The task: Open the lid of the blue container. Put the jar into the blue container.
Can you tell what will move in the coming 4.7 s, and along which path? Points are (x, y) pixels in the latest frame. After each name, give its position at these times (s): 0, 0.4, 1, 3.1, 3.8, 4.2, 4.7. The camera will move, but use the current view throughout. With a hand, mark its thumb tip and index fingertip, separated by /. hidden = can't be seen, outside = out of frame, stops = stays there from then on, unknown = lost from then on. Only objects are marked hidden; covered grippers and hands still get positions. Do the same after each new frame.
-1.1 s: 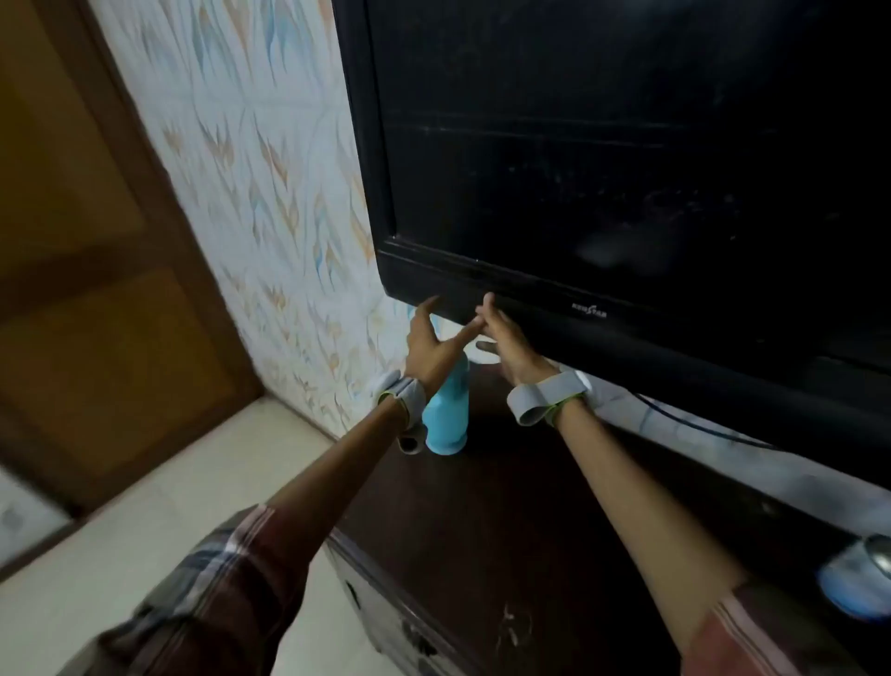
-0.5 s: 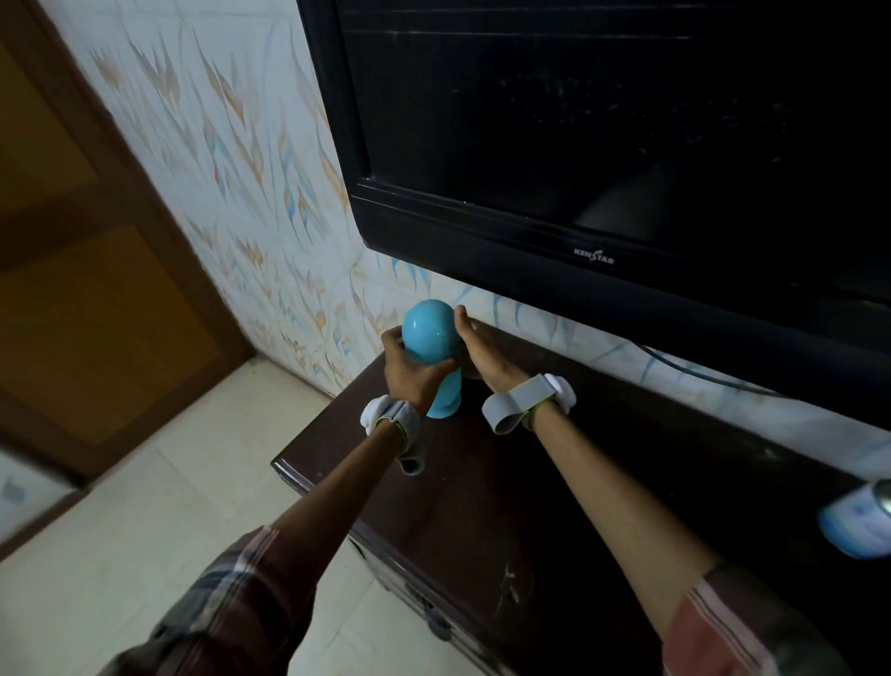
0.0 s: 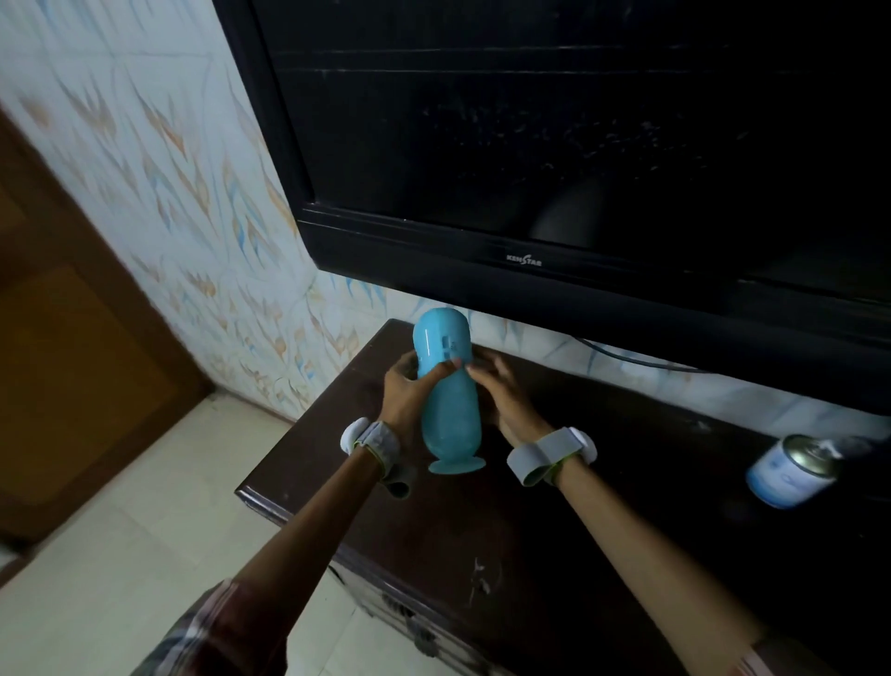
light blue air freshener dispenser with hinged lid: (448, 393) (476, 421) (468, 425) (546, 431) (521, 427) (507, 426) (504, 429)
white and blue refill can: (791, 471) (791, 471) (791, 471) (794, 475) (561, 419) (519, 435) (517, 442)
left hand: (457, 371)/(440, 362) (487, 410)/(450, 388) (475, 419)/(453, 396) (517, 402)/(512, 405) (496, 412)/(495, 403) (489, 412)/(488, 403) (488, 415)/(486, 406)
right hand: (463, 368)/(466, 355) (479, 399)/(483, 387) (463, 443)/(479, 388) (759, 473)/(819, 486) (544, 424)/(577, 412) (516, 438)/(541, 432) (510, 430)/(531, 418)

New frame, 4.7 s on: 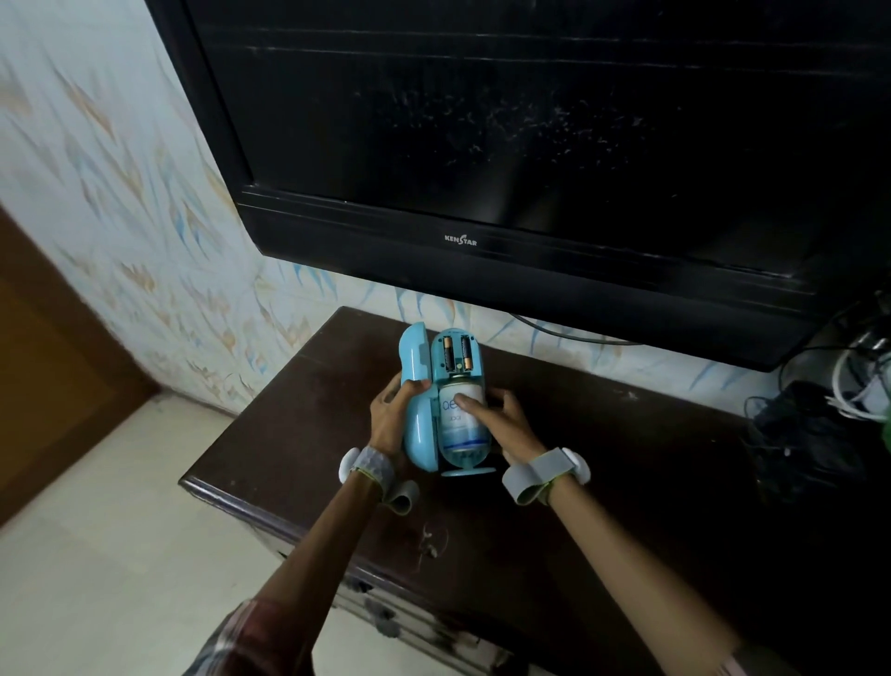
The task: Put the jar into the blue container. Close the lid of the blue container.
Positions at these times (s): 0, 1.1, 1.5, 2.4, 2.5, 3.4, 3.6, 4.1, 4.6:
light blue air freshener dispenser with hinged lid: (448, 401) (449, 392) (438, 396) (428, 402) (427, 401) (428, 394) (421, 391) (383, 357) (341, 336)
left hand: (433, 389)/(432, 382) (419, 372)/(428, 378) (432, 378)/(424, 366) (422, 378)/(419, 370) (423, 373)/(420, 368) (431, 368)/(424, 359) (435, 376)/(417, 354) (398, 356)/(361, 323) (358, 341)/(321, 311)
right hand: (455, 403)/(477, 393) (482, 371)/(449, 386) (465, 374)/(435, 385) (426, 370)/(409, 380) (421, 364)/(408, 378) (422, 357)/(409, 371) (429, 373)/(414, 372) (370, 382)/(395, 332) (336, 345)/(349, 331)

